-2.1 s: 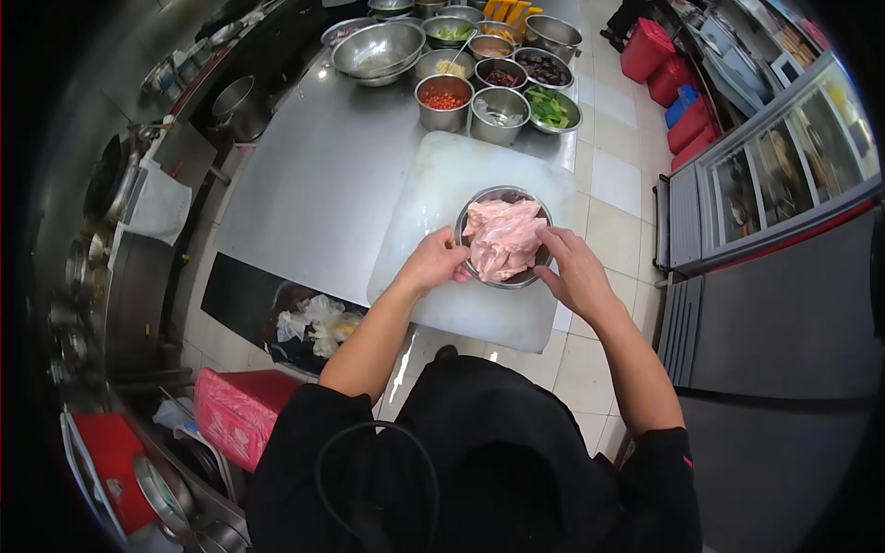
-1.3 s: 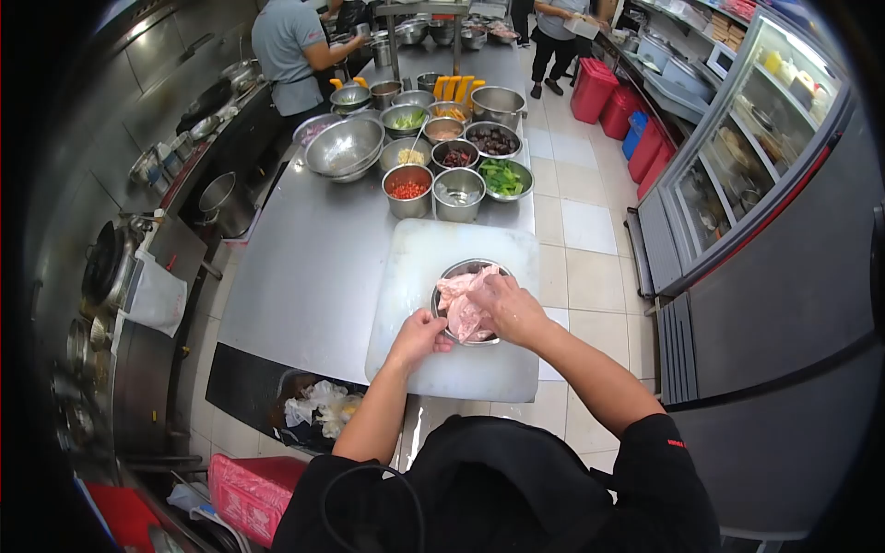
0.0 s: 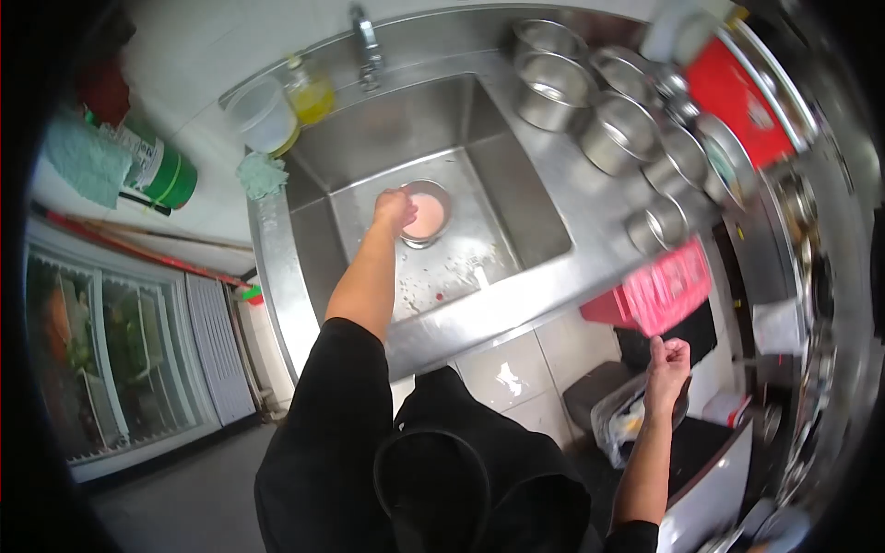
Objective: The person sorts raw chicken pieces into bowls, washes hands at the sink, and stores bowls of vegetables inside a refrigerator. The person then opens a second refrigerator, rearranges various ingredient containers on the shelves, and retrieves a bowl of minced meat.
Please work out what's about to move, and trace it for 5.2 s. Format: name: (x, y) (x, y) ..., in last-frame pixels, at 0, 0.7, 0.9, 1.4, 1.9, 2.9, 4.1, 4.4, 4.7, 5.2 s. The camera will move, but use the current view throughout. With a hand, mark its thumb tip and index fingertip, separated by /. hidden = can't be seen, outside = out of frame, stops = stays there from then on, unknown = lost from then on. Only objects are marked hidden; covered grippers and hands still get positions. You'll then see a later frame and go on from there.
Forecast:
small steel bowl: hidden hidden hidden hidden hidden outside outside outside outside (694, 518)
steel mixing bowl: (420, 212) (412, 206) (428, 203) (400, 166) (432, 187) (519, 201) (716, 500) (747, 484) (716, 506) (719, 514)
left hand: (409, 188)/(408, 190) (401, 212)/(387, 224) (422, 219)/(422, 223) (377, 178)/(376, 176) (399, 190)/(386, 193) (388, 82)/(375, 62) (721, 475)/(735, 468) (759, 455)/(770, 462) (721, 489)/(715, 487) (704, 510)/(706, 502)
right hand: (658, 338)/(665, 348) (377, 121)/(379, 127) (403, 122)/(407, 132) (417, 176)/(427, 150) (404, 199)/(416, 170) (502, 183)/(518, 194) outside outside outside (682, 539)/(677, 538)

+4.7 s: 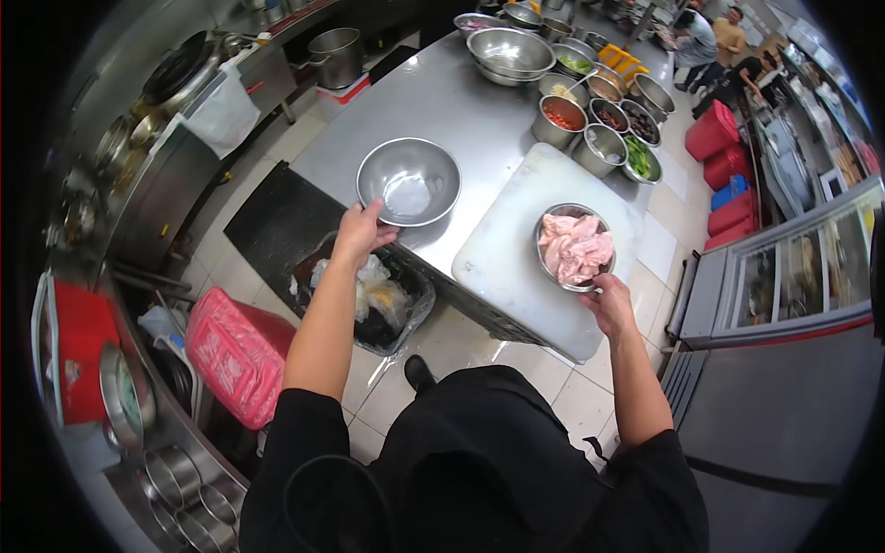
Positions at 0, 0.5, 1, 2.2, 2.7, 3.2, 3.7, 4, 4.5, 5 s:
small steel bowl: (575, 247) (434, 249) (332, 231) (349, 217) (338, 224) (318, 240) (307, 260) (310, 267) (311, 269) (321, 256)
handful of raw chicken wings: hidden hidden (331, 224) (353, 195) (415, 141) (432, 150) (434, 136) (440, 137) (437, 144) (428, 162)
left hand: (378, 201)/(383, 205) (409, 271)/(401, 247) (310, 259)/(305, 227) (326, 246)/(317, 216) (321, 258)/(311, 231) (306, 276)/(289, 255) (304, 291)/(294, 280) (307, 297)/(301, 290) (308, 300)/(299, 287) (317, 290)/(303, 271)
right hand: (596, 277)/(592, 275) (475, 267)/(476, 269) (351, 230)/(323, 224) (366, 196)/(352, 184) (406, 155)/(408, 144) (422, 157)/(423, 153) (426, 141)/(426, 136) (432, 141)/(431, 137) (432, 145)/(428, 145) (363, 225)/(351, 198)

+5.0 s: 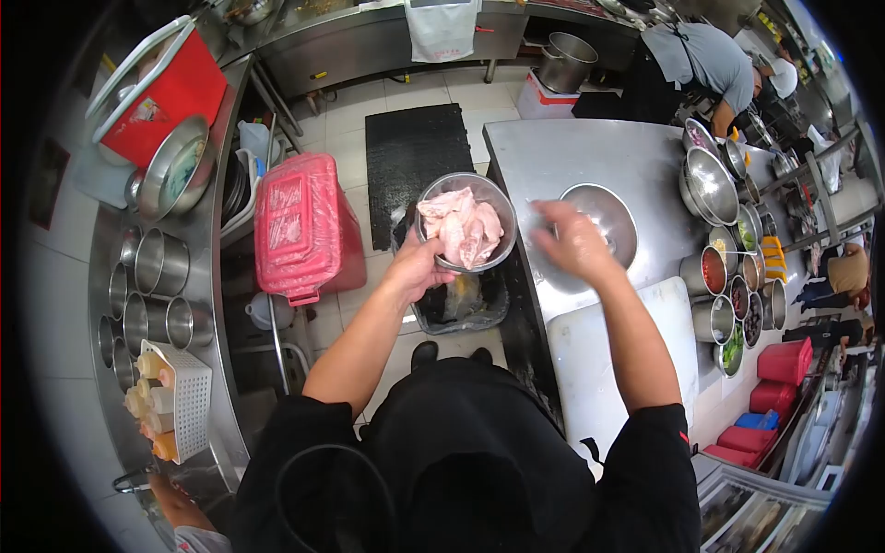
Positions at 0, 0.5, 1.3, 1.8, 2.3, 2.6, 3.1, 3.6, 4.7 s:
small steel bowl: (466, 223) (478, 237) (479, 233) (499, 243) (500, 247) (504, 248) (500, 249) (502, 244) (493, 245)
handful of raw chicken wings: (608, 228) (591, 237) hidden hidden hidden hidden hidden hidden hidden
raw chicken wing piece: hidden (492, 246) (600, 217) (597, 227) (597, 227) (597, 227) (597, 227) hidden hidden
raw chicken wing piece: hidden hidden hidden hidden (482, 226) (502, 209) (584, 233) hidden hidden
raw chicken wing piece: hidden hidden hidden hidden hidden hidden (492, 225) (564, 194) (606, 235)
left hand: (445, 249)/(442, 222) (457, 258)/(454, 228) (458, 254)/(454, 231) (474, 258)/(470, 226) (473, 258)/(477, 234) (477, 257)/(480, 234) (473, 263)/(476, 234) (474, 261)/(476, 235) (463, 263)/(467, 234)
right hand: (533, 238)/(539, 207) (480, 250)/(491, 224) (591, 229)/(604, 213) (495, 260)/(466, 230) (487, 254)/(481, 232) (506, 213)/(517, 203) (497, 235)/(501, 220) (567, 190)/(568, 184) (511, 244)/(500, 209)

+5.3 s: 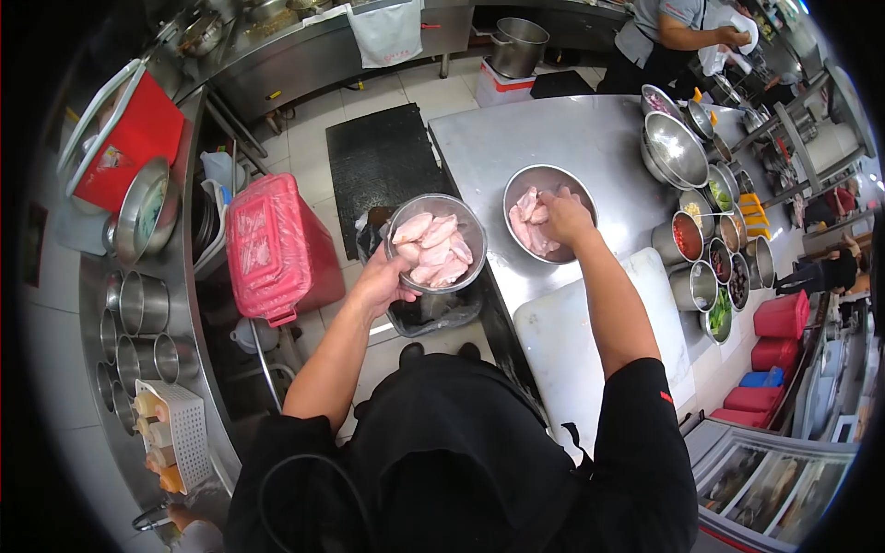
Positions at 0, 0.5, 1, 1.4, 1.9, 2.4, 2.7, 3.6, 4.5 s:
small steel bowl: (434, 243) (423, 242) (424, 245) (420, 250) (417, 251) (426, 248) (441, 253) (438, 241) (426, 249)
handful of raw chicken wings: (556, 202) (570, 190) (573, 202) (569, 204) (577, 204) (550, 217) (545, 225) hidden hidden
raw chicken wing piece: hidden hidden hidden hidden hidden hidden (421, 242) (562, 195) (551, 220)
large handful of raw chicken wings: hidden hidden hidden hidden hidden hidden hidden (442, 253) (423, 253)
left hand: (408, 267)/(409, 238) (397, 265)/(398, 241) (399, 268)/(402, 245) (395, 274)/(398, 253) (395, 274)/(397, 254) (404, 274)/(397, 245) (416, 266)/(415, 245) (414, 262)/(413, 236) (399, 267)/(401, 237)
right hand: (548, 224)/(544, 202) (562, 195)/(565, 189) (563, 195)/(565, 197) (564, 192)/(554, 197) (585, 189)/(569, 188) (543, 214)/(552, 191) (438, 254)/(421, 232) (557, 198)/(562, 183) (438, 278)/(427, 251)

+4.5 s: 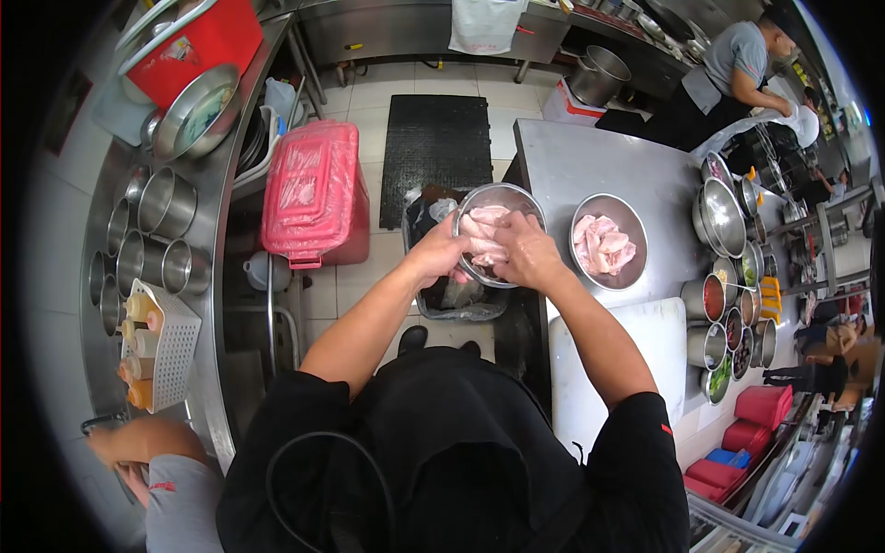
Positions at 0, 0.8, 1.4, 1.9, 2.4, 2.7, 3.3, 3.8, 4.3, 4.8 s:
small steel bowl: (499, 235) (503, 234) (487, 231) (480, 227) (487, 222) (484, 218) (494, 216) (490, 222) (486, 226) (567, 189)
large handful of raw chicken wings: (492, 238) (503, 230) (511, 215) (505, 210) (578, 184) (636, 210) (653, 233) (647, 237) (641, 236) (618, 240)
left hand: (470, 244)/(477, 216) (481, 240)/(484, 210) (464, 237)/(462, 212) (453, 237)/(454, 212) (456, 238)/(456, 208) (454, 233)/(453, 209) (462, 230)/(463, 204) (458, 234)/(461, 209) (454, 238)/(456, 216) (540, 204)/(539, 159)
right hand: (500, 266)/(497, 238) (507, 238)/(510, 212) (506, 214)/(506, 182) (515, 202)/(506, 183) (590, 178)/(579, 161) (651, 205)/(646, 192) (671, 230)/(666, 215) (666, 235)/(661, 220) (661, 235)/(655, 219) (633, 231)/(629, 227)

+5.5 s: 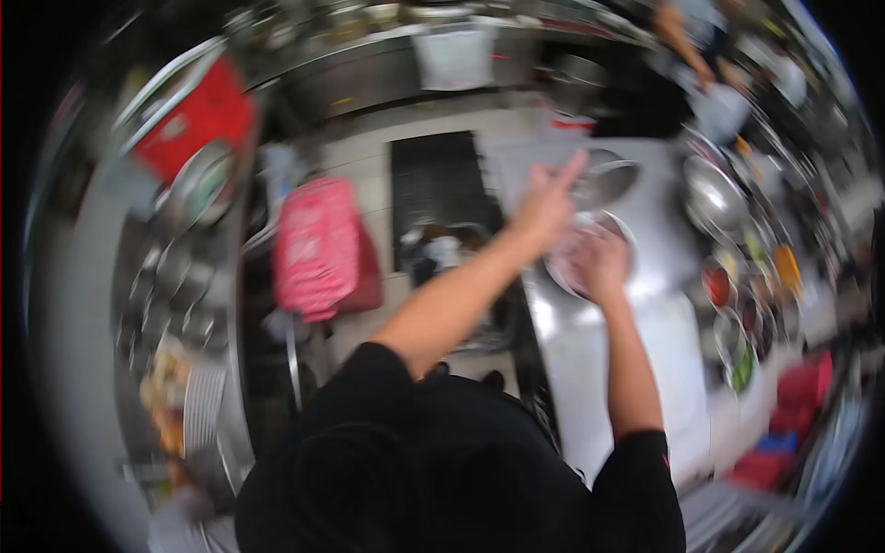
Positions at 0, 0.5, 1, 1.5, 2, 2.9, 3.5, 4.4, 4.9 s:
small steel bowl: (597, 180) (492, 210) (440, 315) (520, 508) outside outside outside (201, 510) (201, 510)
left hand: (562, 205)/(577, 156) (470, 238)/(468, 232) (421, 341)/(416, 320) (501, 497)/(506, 476) (500, 551)/(504, 542) outside outside (207, 475)/(211, 474) (146, 457)/(154, 452)
right hand: (582, 249)/(582, 240) (601, 208)/(589, 207) (578, 327)/(567, 323) (580, 539)/(568, 542) outside outside outside (206, 490)/(210, 488) (153, 451)/(153, 450)

